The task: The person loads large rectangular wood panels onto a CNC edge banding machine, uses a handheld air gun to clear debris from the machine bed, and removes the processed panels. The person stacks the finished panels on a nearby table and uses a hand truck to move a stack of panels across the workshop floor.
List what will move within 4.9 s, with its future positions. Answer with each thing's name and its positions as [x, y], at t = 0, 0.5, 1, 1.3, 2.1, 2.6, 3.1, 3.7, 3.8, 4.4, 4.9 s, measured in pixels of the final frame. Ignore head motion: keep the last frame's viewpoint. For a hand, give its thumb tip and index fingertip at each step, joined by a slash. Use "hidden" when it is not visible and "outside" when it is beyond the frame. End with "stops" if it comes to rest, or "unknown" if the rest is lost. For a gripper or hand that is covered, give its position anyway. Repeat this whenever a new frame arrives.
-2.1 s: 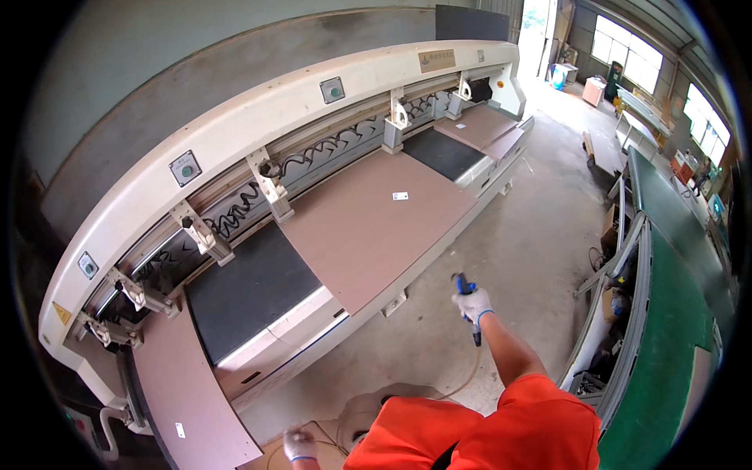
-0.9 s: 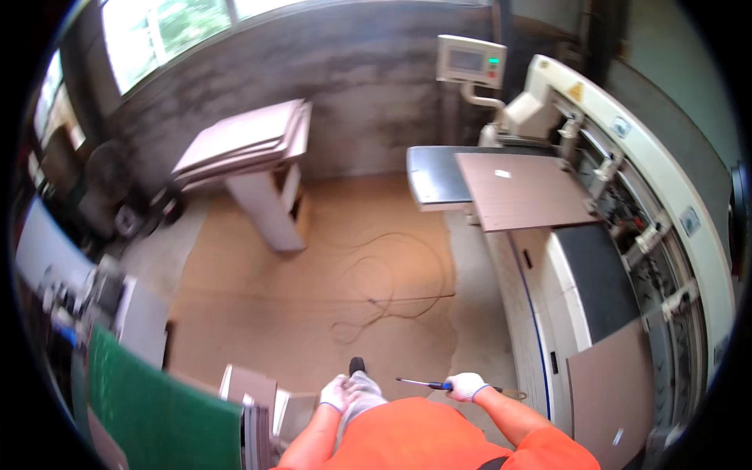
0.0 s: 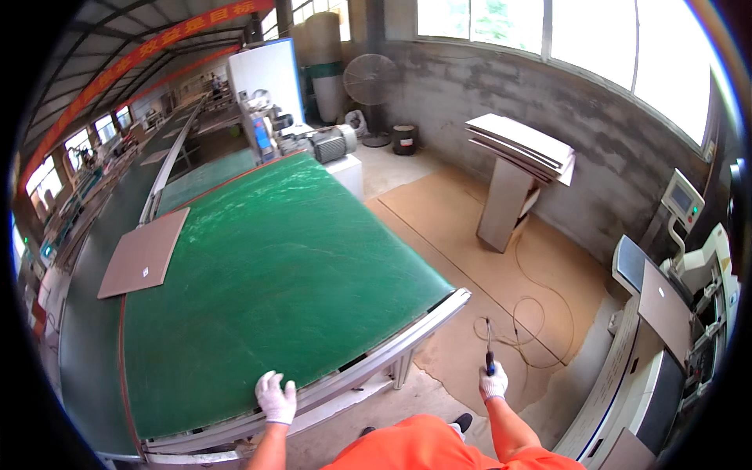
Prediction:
blue air blow gun: [490, 362] [418, 321] [420, 321] [410, 320] [413, 324] [413, 324] [413, 323] [575, 368] [594, 380] [626, 406] [638, 370]
left hand: [290, 385]/[279, 378] [259, 402]/[247, 397] [259, 402]/[247, 395] [255, 403]/[244, 397] [256, 397]/[247, 393] [256, 397]/[247, 393] [257, 396]/[247, 391] [407, 380]/[406, 369] [437, 377]/[437, 365] [592, 339]/[589, 337] [630, 326]/[627, 331]
right hand: [483, 368]/[488, 365] [422, 325]/[429, 312] [420, 328]/[427, 313] [412, 328]/[414, 316] [417, 330]/[421, 317] [416, 329]/[419, 317] [418, 329]/[421, 316] [569, 367]/[566, 376] [588, 376]/[584, 384] [620, 402]/[616, 409] [637, 363]/[630, 370]

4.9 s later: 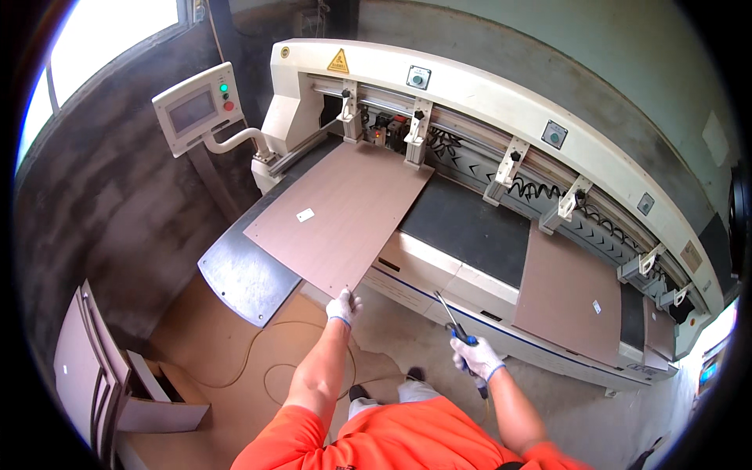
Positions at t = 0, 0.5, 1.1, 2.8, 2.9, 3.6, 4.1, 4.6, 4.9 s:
blue air blow gun: [462, 336] [436, 264] [471, 295] [515, 303] [513, 306] [494, 266] [442, 359] [464, 412] [461, 393]
pinkish-brown wood panel with label: [341, 214] [323, 290] [397, 228] [411, 213] stops
left hand: [346, 288]/[351, 292] [263, 371]/[269, 366] [349, 265]/[351, 267] [362, 230]/[365, 240] [361, 229]/[365, 239] [410, 330]/[406, 335] [353, 443]/[353, 446] outside outside
right hand: [451, 341]/[455, 348] [429, 270]/[433, 281] [464, 293]/[462, 302] [513, 300]/[508, 313] [516, 301]/[507, 313] [487, 269]/[489, 280] [452, 369]/[457, 364] [477, 412]/[470, 407] [475, 392]/[471, 388]

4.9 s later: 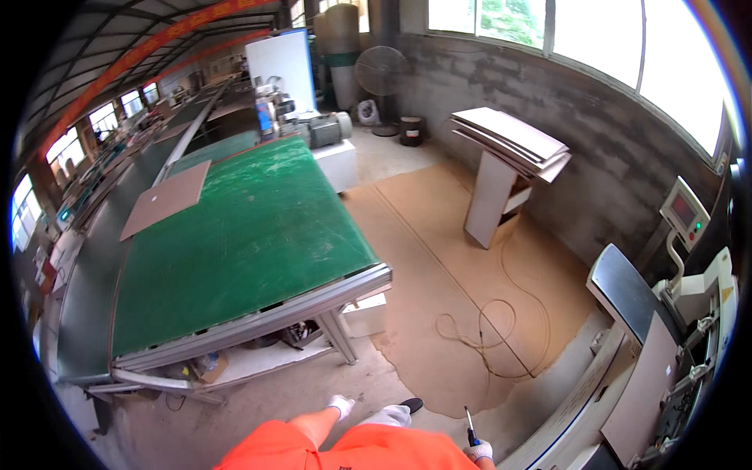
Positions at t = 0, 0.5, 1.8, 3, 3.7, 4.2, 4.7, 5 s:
blue air blow gun: [472, 437] [433, 442] [200, 339] [84, 252] [99, 347] [117, 400] [143, 437] [144, 420]
left hand: [355, 403]/[348, 405] [324, 429]/[320, 432] [224, 415]/[229, 418] [107, 328]/[102, 324] [117, 309]/[114, 303] unknown
right hand: [463, 449]/[469, 448] [436, 456]/[441, 455] [199, 355]/[206, 349] [86, 257]/[87, 257] [95, 352]/[99, 353] [113, 406]/[121, 404] [137, 440]/[145, 441] [137, 424]/[147, 424]

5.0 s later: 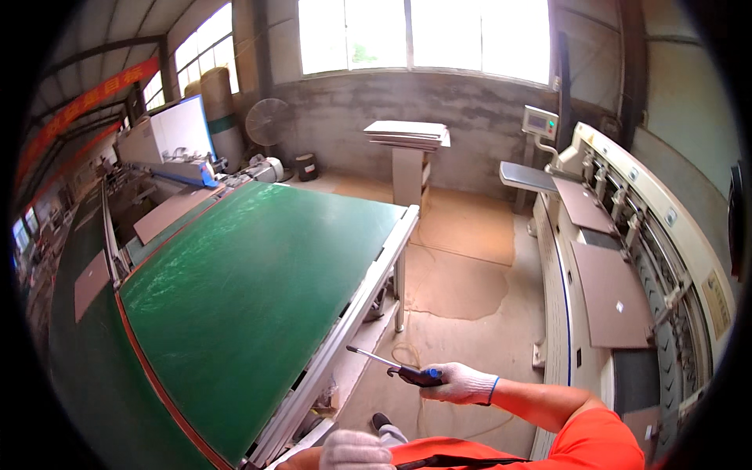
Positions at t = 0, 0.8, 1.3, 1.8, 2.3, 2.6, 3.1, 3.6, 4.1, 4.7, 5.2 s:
blue air blow gun: [419, 377] [366, 317] [346, 293] [331, 292] [305, 320] [301, 276] [284, 263] [344, 274] [506, 250] [576, 237] [576, 222]
left hand: outside [304, 338]/[302, 339] [283, 379]/[265, 380] [280, 382]/[263, 385] [281, 380]/[266, 380] [275, 385]/[261, 385] [288, 381]/[277, 384] [298, 354]/[287, 353] [399, 291]/[396, 285] [486, 263]/[485, 265] [549, 223]/[547, 228]
right hand: [421, 394]/[420, 386] [365, 325]/[373, 327] [351, 299]/[361, 300] [331, 295]/[337, 303] [307, 321]/[313, 328] [302, 284]/[306, 287] [283, 266]/[286, 270] [346, 281]/[351, 284] [503, 250]/[501, 257] [572, 236]/[571, 239] [571, 220]/[569, 225]

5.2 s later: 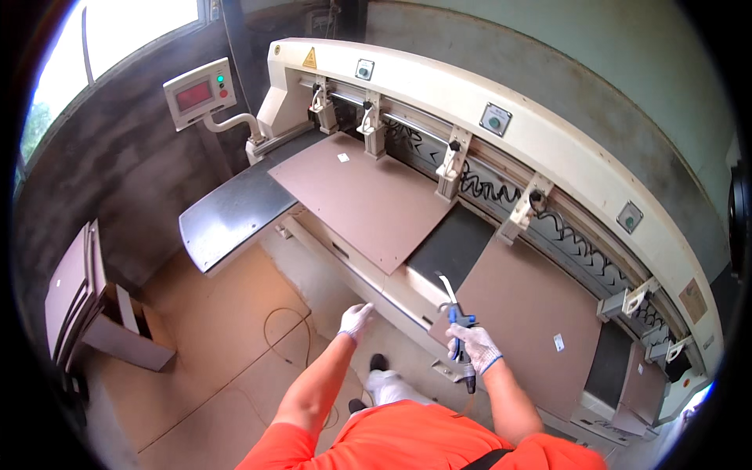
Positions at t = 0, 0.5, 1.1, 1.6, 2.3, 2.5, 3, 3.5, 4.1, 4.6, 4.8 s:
blue air blow gun: [458, 322] [408, 234] [333, 229] [334, 213] [363, 108] [334, 170] [373, 274] [343, 319] [354, 387] [362, 468] outside
pinkish-brown wood panel with label: [362, 197] [340, 205] [286, 206] [288, 190] [293, 190] [295, 194] [293, 192] [284, 198] stops
left hand: [368, 305]/[366, 308] [333, 295]/[334, 301] [249, 275]/[250, 272] [261, 255]/[263, 256] [261, 254]/[263, 255] [264, 255]/[267, 257] [266, 263]/[271, 268] [308, 415]/[312, 418] outside outside outside
right hand: [447, 328]/[446, 336] [401, 237]/[401, 246] [328, 228]/[327, 236] [329, 212]/[329, 218] [359, 113]/[370, 116] [331, 177]/[343, 179] [372, 280]/[381, 288] [343, 329]/[351, 338] [369, 391]/[372, 383] [379, 468]/[374, 461] outside

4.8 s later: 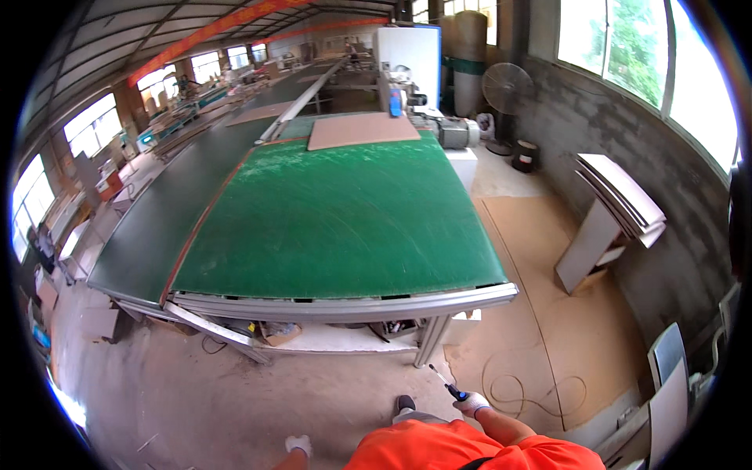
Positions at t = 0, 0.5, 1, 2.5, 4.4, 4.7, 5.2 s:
blue air blow gun: [458, 394] [415, 334] [422, 289] [434, 291] hidden hidden [617, 469]
pinkish-brown wood panel with label: [670, 411] [670, 411] [670, 411] [670, 411] [672, 416] [664, 424] [655, 403]
left hand: [301, 433]/[306, 432] [335, 414]/[329, 417] [274, 306]/[263, 299] [280, 300]/[272, 291] [640, 407]/[636, 411] [628, 396]/[626, 400] [637, 366]/[634, 371]
right hand: [453, 405]/[458, 403] [412, 342]/[418, 340] [415, 294]/[414, 300] [427, 293]/[423, 298] outside unknown

